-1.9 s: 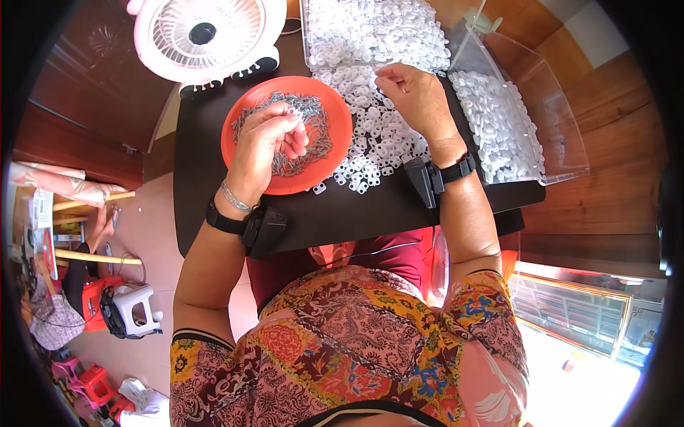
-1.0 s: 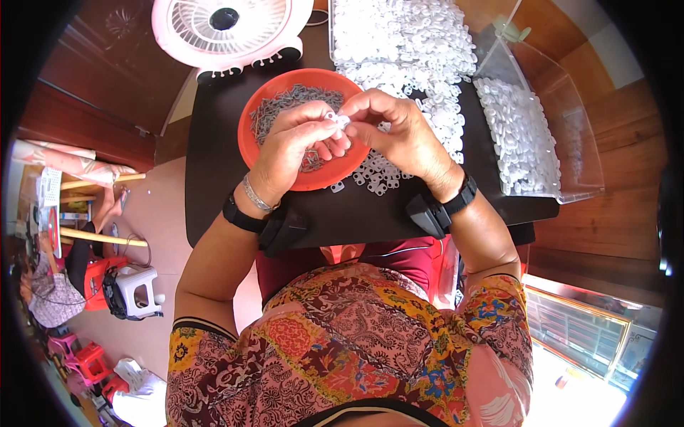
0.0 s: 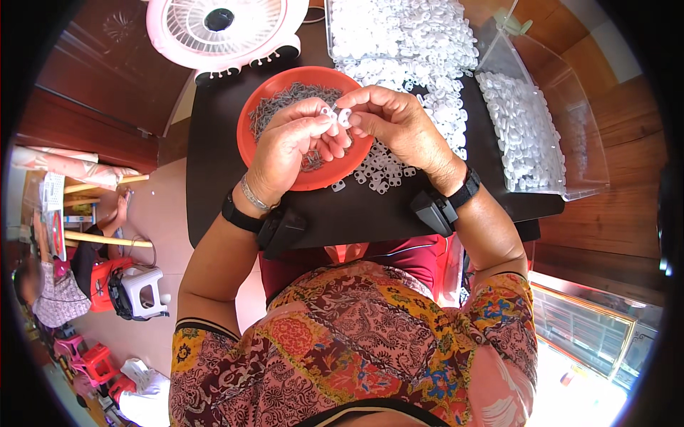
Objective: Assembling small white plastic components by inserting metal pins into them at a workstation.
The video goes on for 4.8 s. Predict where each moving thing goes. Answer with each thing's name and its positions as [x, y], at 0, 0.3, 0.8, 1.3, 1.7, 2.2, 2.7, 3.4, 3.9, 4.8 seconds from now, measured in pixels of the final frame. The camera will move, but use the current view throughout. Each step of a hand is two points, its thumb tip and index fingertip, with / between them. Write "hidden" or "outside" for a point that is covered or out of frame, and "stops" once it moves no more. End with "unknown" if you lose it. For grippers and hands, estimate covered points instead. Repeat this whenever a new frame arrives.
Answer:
white plastic base piece: [327, 112] [332, 117] [336, 122] [327, 116] [332, 117] [335, 120] [338, 119] [341, 123] [345, 127] [349, 131]
white plastic two-hole cover: [344, 117] [346, 111] [343, 127] [353, 102] [347, 106] [341, 112] [340, 115] [342, 120] [346, 125] [350, 130]
left hand: [324, 117]/[333, 132] [329, 118]/[342, 134] [332, 126]/[340, 143] [325, 119]/[330, 134] [332, 122]/[334, 136] [335, 125]/[337, 139] [336, 124]/[343, 137] [339, 123]/[346, 135] [335, 121]/[345, 135] [337, 123]/[340, 145]
right hand: [351, 119]/[339, 108] [355, 114]/[350, 106] [351, 127]/[343, 123] [361, 107]/[352, 95] [357, 112]/[350, 101] [351, 121]/[344, 109] [345, 134]/[344, 113] [351, 134]/[342, 118] [338, 143]/[340, 118] [341, 144]/[343, 128]

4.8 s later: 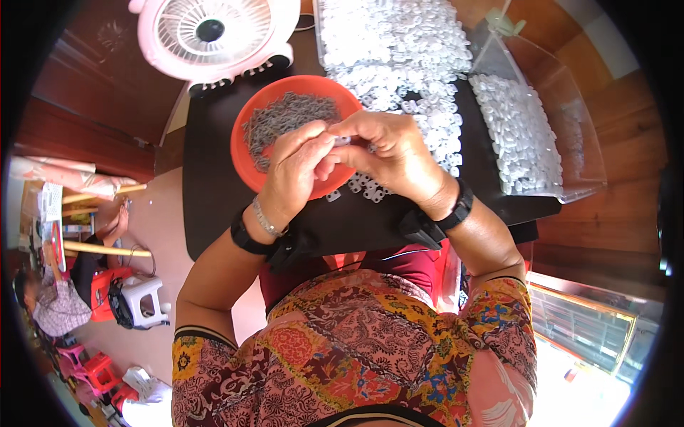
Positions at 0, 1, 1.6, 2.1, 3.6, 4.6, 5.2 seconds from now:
white plastic base piece: hidden hidden hidden [377, 138] [287, 96] [314, 122] [306, 114]
left hand: [328, 133]/[332, 155] [271, 96]/[284, 105] [291, 104]/[301, 119] [294, 106]/[303, 121] [284, 95]/[294, 106] [305, 119]/[315, 134] [300, 115]/[304, 131]
right hand: [333, 154]/[335, 138] [365, 105]/[364, 92] [395, 111]/[396, 108] [384, 140]/[377, 130] [320, 127]/[325, 122] [323, 116]/[320, 105] [321, 115]/[322, 116]

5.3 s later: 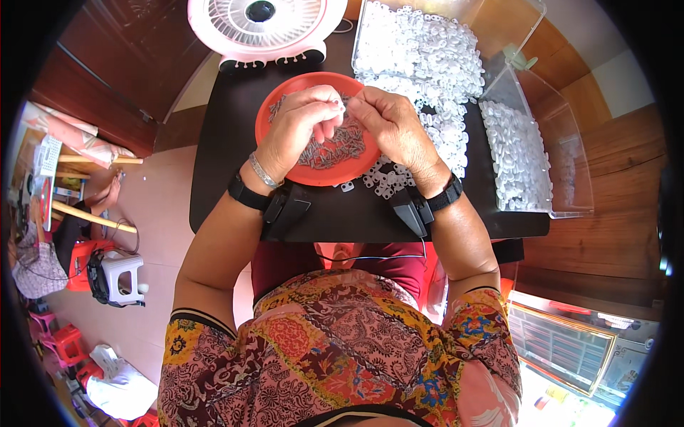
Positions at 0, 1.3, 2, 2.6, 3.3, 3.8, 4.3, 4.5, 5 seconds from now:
white plastic base piece: [340, 107] [348, 111] [335, 102] [350, 114] [328, 99] [309, 84] [326, 95] [340, 106] [344, 112]
small metal pin: hidden hidden hidden hidden hidden hidden [345, 98] [361, 92] [349, 104]
left hand: [334, 105]/[335, 120] [342, 111]/[345, 124] [328, 97]/[335, 111] [345, 113]/[347, 125] [321, 97]/[326, 106] [304, 84]/[311, 94] [320, 93]/[328, 106] [336, 108]/[341, 120] [343, 114]/[340, 130]
right hand: [352, 107]/[356, 113] [352, 106]/[352, 112] [346, 115]/[346, 111] [351, 105]/[355, 114] [346, 113]/[349, 111] [335, 153]/[334, 143] [347, 102]/[360, 111] [363, 94]/[363, 104] [354, 98]/[350, 110]

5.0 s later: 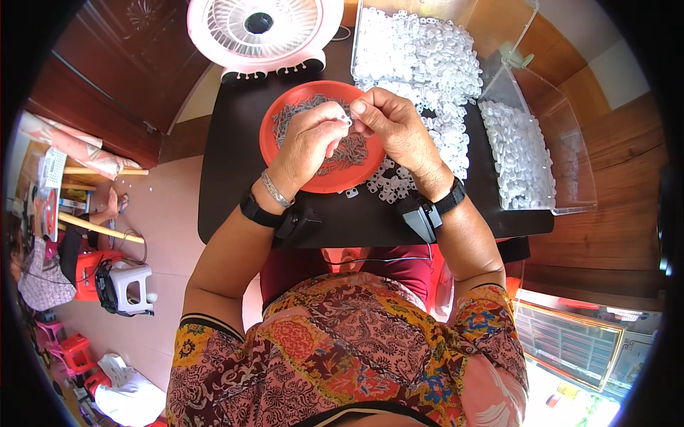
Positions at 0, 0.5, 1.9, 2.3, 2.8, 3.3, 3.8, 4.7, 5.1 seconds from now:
white plastic base piece: [345, 120] [347, 125] [344, 121] [343, 119] [344, 116] [333, 107] [337, 110] [341, 112] [342, 115]
small metal pin: [349, 111] [347, 120] [347, 117] [344, 113] [341, 108] [337, 103] hidden hidden hidden
white plastic two-hole cover: hidden hidden hidden [400, 106] [377, 95] [343, 112] [350, 106] [344, 110] [343, 113]
left hand: [344, 122]/[342, 137] [346, 128]/[346, 135] [341, 122]/[339, 135] [341, 120]/[339, 134] [341, 118]/[345, 130] [327, 108]/[337, 122] [333, 112]/[341, 125] [337, 116]/[344, 126] [339, 116]/[346, 128]
right hand: [354, 106]/[351, 117] [347, 114]/[360, 125] [360, 105]/[367, 113] [402, 109]/[403, 103] [384, 96]/[380, 93] [354, 120]/[343, 106] [359, 113]/[351, 101] [347, 122]/[344, 107] [345, 131]/[345, 111]

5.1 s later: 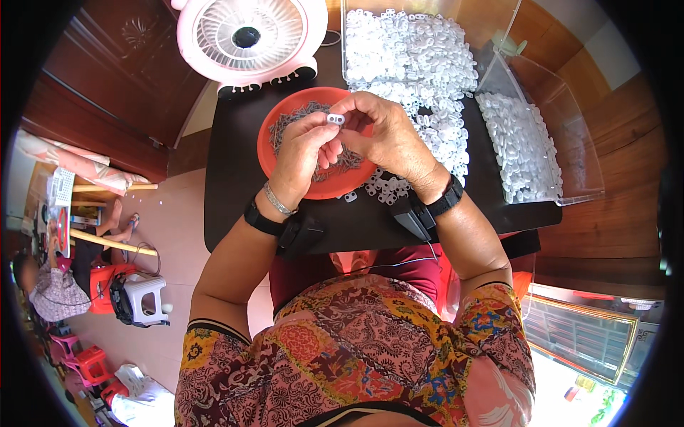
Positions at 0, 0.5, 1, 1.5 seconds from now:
left hand: [332, 121]/[340, 133] [327, 118]/[340, 127] [326, 119]/[341, 133] [314, 112]/[334, 120]
right hand: [339, 136]/[337, 116] [334, 138]/[333, 114] [333, 134]/[329, 123] [506, 55]/[530, 39]

